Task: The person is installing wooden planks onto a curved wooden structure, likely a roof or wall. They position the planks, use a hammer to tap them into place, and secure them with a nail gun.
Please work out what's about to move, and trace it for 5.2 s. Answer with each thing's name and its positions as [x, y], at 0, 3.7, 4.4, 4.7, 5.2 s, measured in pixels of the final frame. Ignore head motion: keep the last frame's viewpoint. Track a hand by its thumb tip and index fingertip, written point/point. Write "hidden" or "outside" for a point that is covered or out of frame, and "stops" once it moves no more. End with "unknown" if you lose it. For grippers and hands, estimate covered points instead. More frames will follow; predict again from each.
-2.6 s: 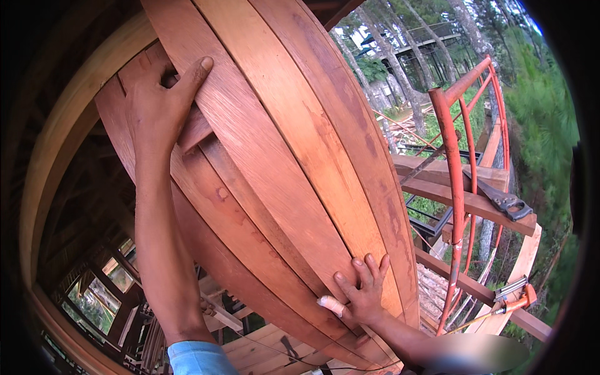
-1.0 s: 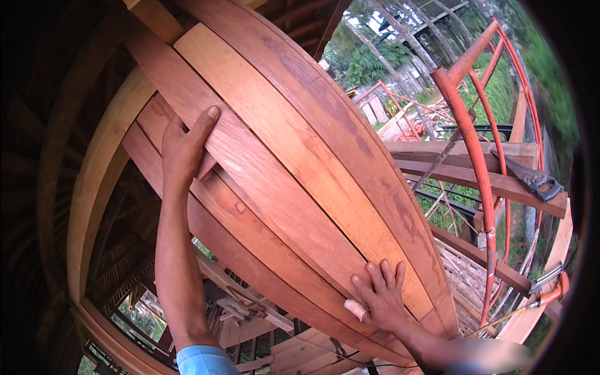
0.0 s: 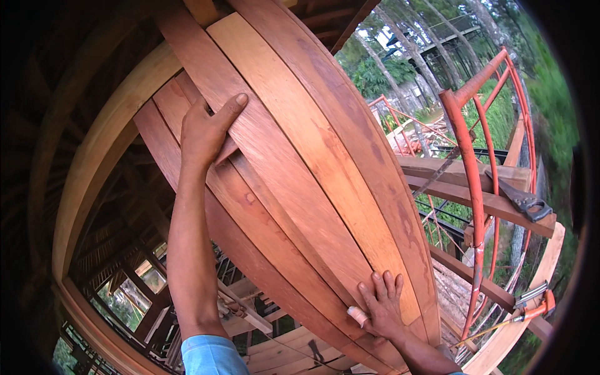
long reddish wooden plank: [286, 183] [308, 271] [315, 235] [294, 207] [288, 200]
right hand: [352, 312]/[360, 288] [395, 324]/[384, 333] stops

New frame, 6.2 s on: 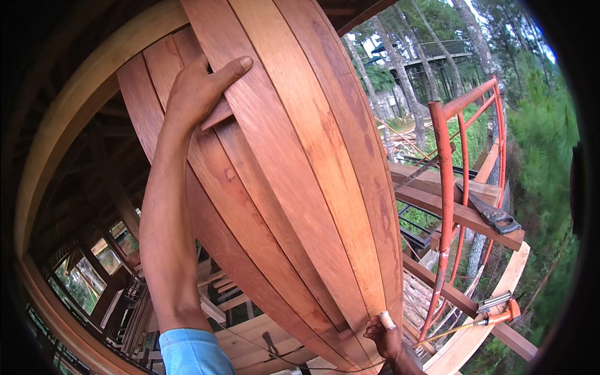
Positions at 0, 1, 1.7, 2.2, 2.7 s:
left hand: [253, 63]/[230, 67] [250, 68]/[225, 77] [253, 64]/[224, 75] [256, 62]/[221, 78] [258, 62]/[225, 72]
right hand: [388, 312]/[373, 321] [392, 300]/[383, 305] [391, 315]/[383, 319] [388, 310]/[376, 317] [373, 302]/[364, 307]

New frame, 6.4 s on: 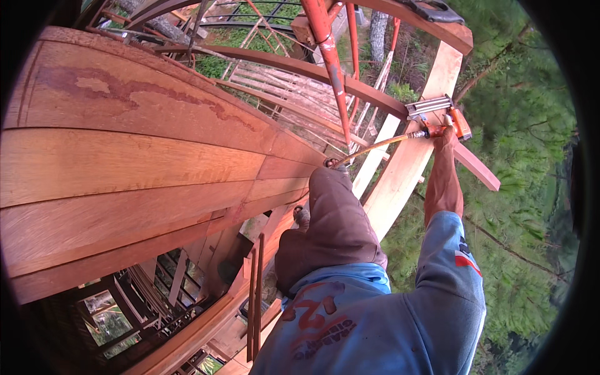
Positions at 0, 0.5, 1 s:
orange pneumatic nail gun: [444, 118] [447, 116] [374, 92]
right hand: [444, 115]/[447, 119] [447, 101]/[445, 108] [368, 95]/[365, 86]

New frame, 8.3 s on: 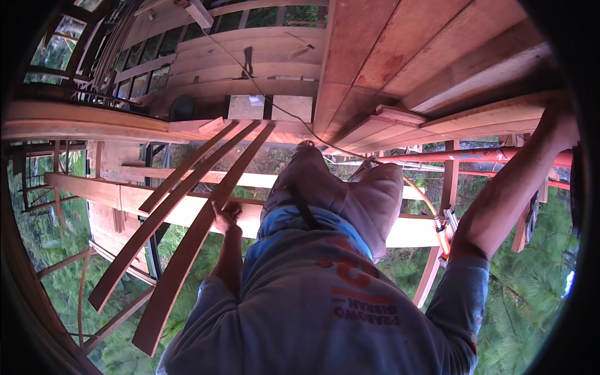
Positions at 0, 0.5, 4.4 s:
long reddish wooden plank: [197, 232] [218, 197] hidden
left hand: [213, 199]/[219, 201] [258, 162]/[252, 155] unknown

